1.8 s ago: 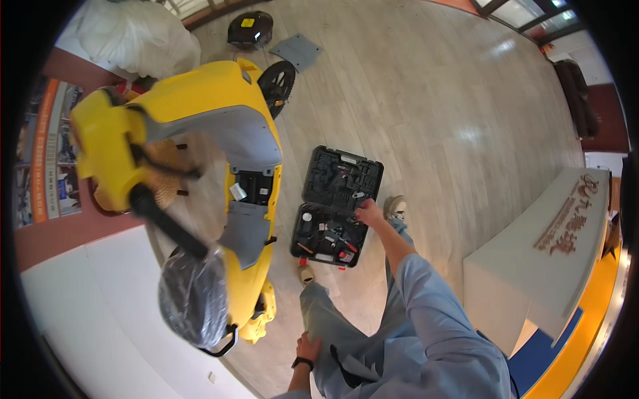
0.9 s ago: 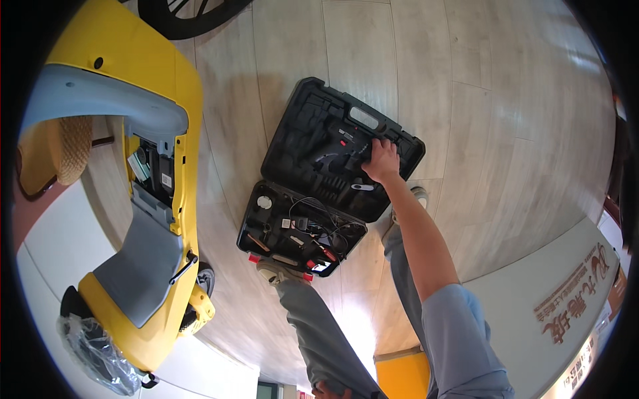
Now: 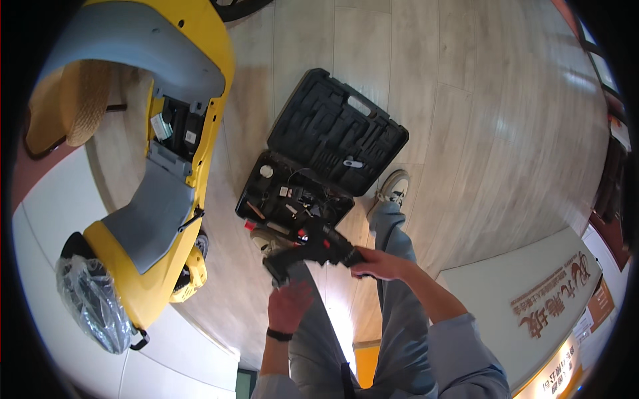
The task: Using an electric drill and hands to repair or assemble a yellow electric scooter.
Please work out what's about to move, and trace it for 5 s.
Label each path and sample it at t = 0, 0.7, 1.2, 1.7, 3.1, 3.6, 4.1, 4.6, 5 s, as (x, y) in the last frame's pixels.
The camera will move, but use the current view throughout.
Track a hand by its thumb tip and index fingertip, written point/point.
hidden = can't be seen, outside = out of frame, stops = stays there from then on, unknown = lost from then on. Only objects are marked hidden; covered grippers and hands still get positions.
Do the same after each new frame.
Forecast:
black cordless drill: (319, 245) (266, 313) (254, 322) (283, 340) (268, 318) (223, 360) outside outside outside
black and red drill battery: (296, 224) (296, 224) (296, 224) (296, 224) (303, 223) outside outside outside outside
left hand: (271, 291)/(293, 282) (242, 317)/(254, 292) (229, 330)/(237, 315) (266, 368)/(274, 343) (282, 342)/(277, 339) outside outside outside outside
right hand: (350, 269)/(349, 265) (304, 312)/(296, 312) (296, 300)/(288, 284) (297, 364)/(310, 345) (299, 245)/(303, 232) outside unknown

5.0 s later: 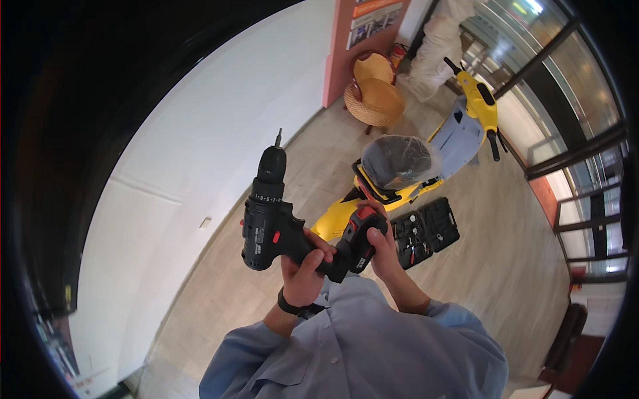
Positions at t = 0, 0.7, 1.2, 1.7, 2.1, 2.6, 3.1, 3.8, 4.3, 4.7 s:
black cordless drill: (270, 224) (337, 84) (401, 73) (420, 82) (429, 110) (437, 123) (437, 118) (435, 118) (434, 127) (425, 138)
black and red drill battery: (362, 237) (388, 116) (418, 84) (423, 89) (439, 107) (455, 112) (433, 114) (416, 117) (412, 134) (417, 117)
left hand: (320, 254)/(311, 231) (354, 115)/(355, 106) (402, 90)/(402, 88) (416, 94)/(416, 92) (423, 121)/(420, 120) (430, 129)/(429, 126) (427, 123)/(426, 120) (425, 120)/(424, 118) (421, 127)/(425, 132) (406, 132)/(410, 137)
right hand: (367, 231)/(364, 204) (390, 132)/(384, 129) (410, 110)/(412, 116) (413, 110)/(412, 116) (424, 130)/(428, 139) (435, 129)/(438, 140) (423, 126)/(419, 137) (416, 122)/(410, 128) (410, 140)/(409, 143) (422, 124)/(430, 137)

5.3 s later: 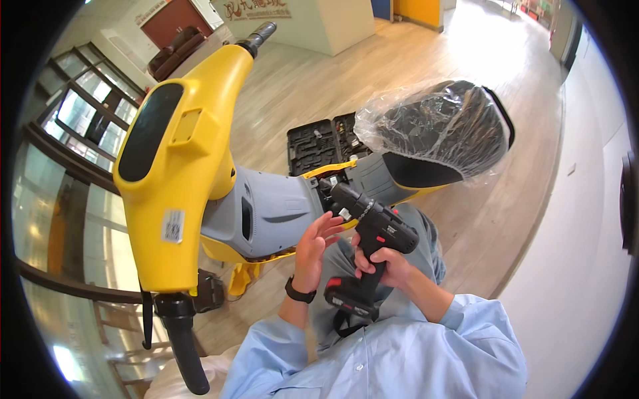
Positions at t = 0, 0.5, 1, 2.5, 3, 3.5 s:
black cordless drill: (379, 227) (376, 263) (364, 247) (356, 207) (353, 211) (348, 210)
black and red drill battery: (351, 298) (348, 323) (350, 302) (360, 253) (360, 253) (357, 260)
left hand: (318, 234)/(332, 218) (335, 248)/(343, 227) (330, 245)/(325, 217) (224, 276)/(178, 256) (223, 274)/(196, 257) (240, 271)/(230, 263)
right hand: (372, 259)/(356, 241) (369, 294)/(354, 278) (364, 278)/(347, 264) (371, 229)/(344, 233) (367, 231)/(342, 236) (359, 229)/(336, 233)

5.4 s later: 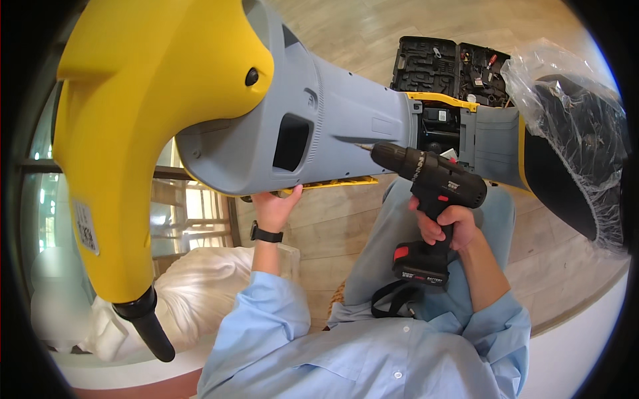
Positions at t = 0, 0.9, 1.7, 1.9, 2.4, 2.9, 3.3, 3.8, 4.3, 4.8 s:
black cordless drill: (441, 185) (430, 189) (427, 202) (434, 193) (458, 177) (417, 314) hidden hidden hidden (152, 354)
black and red drill battery: (421, 265) (417, 263) (420, 264) (421, 267) (419, 264) (513, 238) (607, 268) hidden hidden hidden
yellow scooter front panel: hidden (246, 189) (245, 183) (242, 185) (248, 177) (254, 169) (259, 163) (281, 155) (278, 116) (265, 126)
left hand: (298, 187)/(275, 170) (278, 195)/(233, 152) (274, 186)/(210, 140) (273, 190)/(239, 152) (270, 194)/(263, 174) (279, 183)/(231, 145) (290, 181)/(231, 137) (300, 177)/(275, 150) (308, 166)/(277, 148) (318, 173)/(265, 154)
right hand: (447, 217)/(414, 204) (443, 218)/(410, 204) (450, 220)/(420, 200) (454, 225)/(420, 208) (455, 225)/(421, 206) (423, 254)/(443, 183) (571, 214)/(605, 168) unknown

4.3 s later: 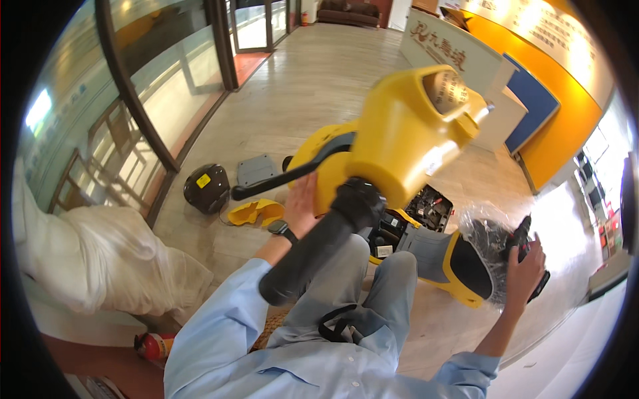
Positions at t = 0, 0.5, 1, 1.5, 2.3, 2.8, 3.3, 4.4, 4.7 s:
black cordless drill: (519, 245) (400, 263) (400, 263) (400, 263) (400, 263) (400, 263) (400, 263) hidden hidden
yellow scooter front panel: (321, 160) (342, 165) (352, 165) (349, 162) (361, 165) (365, 169) (379, 165) (357, 173) (363, 170)
left hand: (314, 206)/(304, 179) (324, 215)/(302, 178) (325, 214)/(294, 186) (318, 220)/(297, 184) (323, 217)/(297, 195) (324, 215)/(295, 197) (317, 206)/(305, 190) (312, 186)/(316, 194) (311, 185)/(316, 193)
right hand: (514, 252)/(531, 232) (369, 204)/(392, 171) (368, 206)/(400, 169) (362, 207)/(402, 181) (322, 216)/(346, 193) (325, 215)/(340, 201) (331, 218)/(344, 202) (356, 241)/(369, 230) (361, 238)/(370, 229)

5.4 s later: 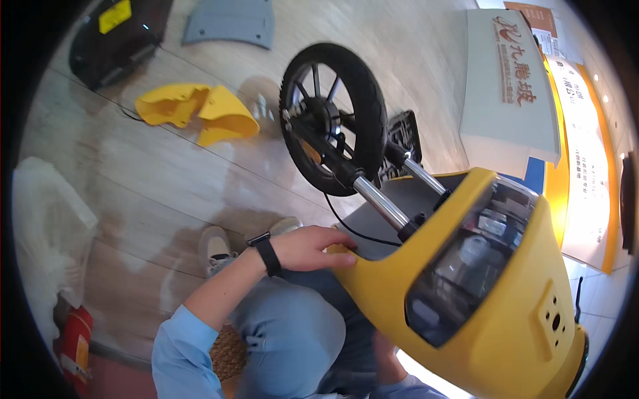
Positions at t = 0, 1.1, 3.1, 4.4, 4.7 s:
yellow scooter front panel: (504, 314) (508, 297) (466, 284) (490, 271) (503, 297)
left hand: (350, 259)/(349, 246) (346, 271)/(344, 266) (321, 243)/(325, 225) (366, 179)/(370, 186) (416, 260)/(397, 188)

